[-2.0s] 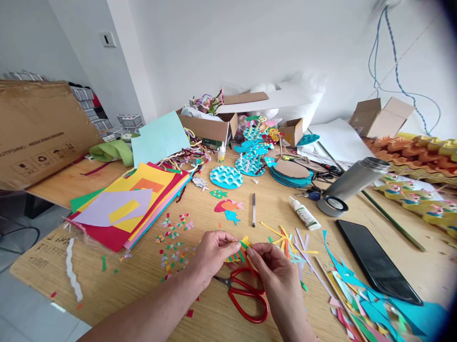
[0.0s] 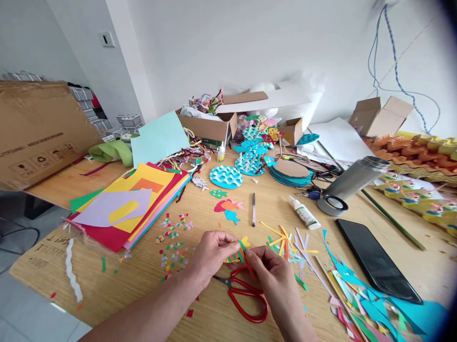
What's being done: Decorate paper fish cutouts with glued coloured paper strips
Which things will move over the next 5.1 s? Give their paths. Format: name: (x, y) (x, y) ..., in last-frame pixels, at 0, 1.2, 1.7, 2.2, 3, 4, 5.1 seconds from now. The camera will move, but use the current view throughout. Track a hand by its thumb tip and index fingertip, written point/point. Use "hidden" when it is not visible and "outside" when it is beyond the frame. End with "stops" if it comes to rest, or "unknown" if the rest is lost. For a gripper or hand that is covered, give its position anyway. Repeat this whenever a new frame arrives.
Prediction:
right hand: (246, 248)/(246, 260) (245, 249)/(246, 262) (244, 249)/(246, 262) (244, 249)/(245, 263) (245, 250)/(250, 267) (245, 249)/(249, 266) (243, 252)/(252, 270)

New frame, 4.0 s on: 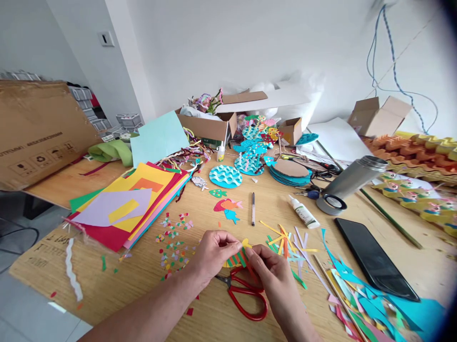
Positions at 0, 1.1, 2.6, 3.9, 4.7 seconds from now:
yellow paper fish with stripes: (236, 256) (237, 258) (246, 254) (245, 248) (221, 224)
orange paper strip: (248, 265) (248, 263) hidden hidden (230, 219)
left hand: (246, 244)/(244, 251) (248, 244)/(244, 253) (247, 247)/(242, 253) (245, 244)/(239, 249) (222, 218)/(220, 220)
right hand: (245, 248)/(248, 265) (243, 251)/(251, 268) (246, 252)/(256, 264) (247, 250)/(252, 262) (246, 288)/(251, 287)

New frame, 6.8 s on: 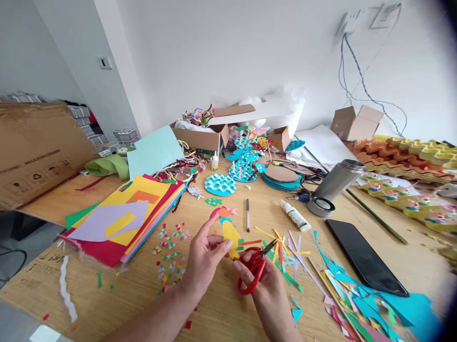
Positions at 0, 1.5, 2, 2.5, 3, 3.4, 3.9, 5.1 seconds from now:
yellow paper fish with stripes: (230, 237) (219, 234) (220, 236) stops
red-handled scissors: (254, 266) (238, 282) stops
orange paper strip: (251, 242) (231, 223) (233, 226) (234, 228) stops
left hand: (234, 240)/(220, 215) (226, 236)/(224, 234) (229, 240)/(226, 234) (230, 243)/(226, 237) stops
right hand: (236, 261)/(244, 260) (229, 266)/(227, 290) (228, 266)/(231, 294) stops

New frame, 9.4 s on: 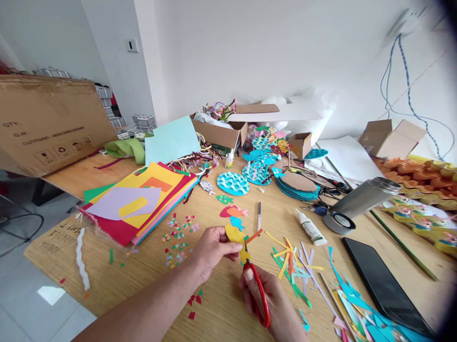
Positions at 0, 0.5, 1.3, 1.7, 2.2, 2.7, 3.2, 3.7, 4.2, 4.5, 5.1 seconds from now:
orange paper strip: (254, 236) (254, 237) (253, 236) (254, 237) (255, 239) (255, 239) (256, 240) (256, 241) (257, 241) (250, 249) (250, 249)

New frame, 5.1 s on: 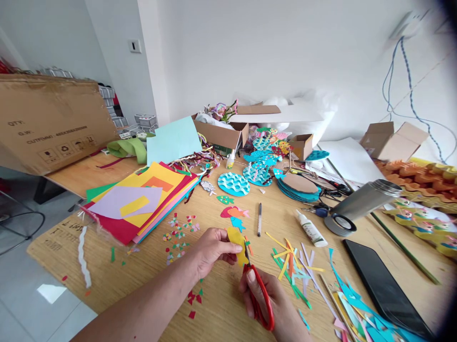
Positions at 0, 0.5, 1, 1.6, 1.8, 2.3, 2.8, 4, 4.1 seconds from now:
yellow paper fish with stripes: (238, 242) (238, 242) (238, 242) (238, 242) (238, 242) (226, 226) (236, 232) (255, 257) (255, 257)
red-handled scissors: (256, 288) (256, 288) (256, 288) (256, 288) (256, 288) (252, 292) (243, 313) stops
left hand: (248, 250)/(245, 250) (246, 250)/(245, 249) (247, 249)/(245, 249) (246, 248)/(245, 248) (246, 248)/(244, 248) (236, 231)/(231, 229) (242, 237)/(240, 232) (257, 255)/(253, 263) (258, 255)/(252, 263)
right hand: (245, 266)/(239, 293) (245, 268)/(241, 296) (245, 267)/(242, 295) (245, 267)/(241, 295) (245, 267)/(242, 295) (245, 296)/(259, 304) (247, 288)/(251, 302) (273, 260)/(266, 268) (271, 261)/(263, 269)

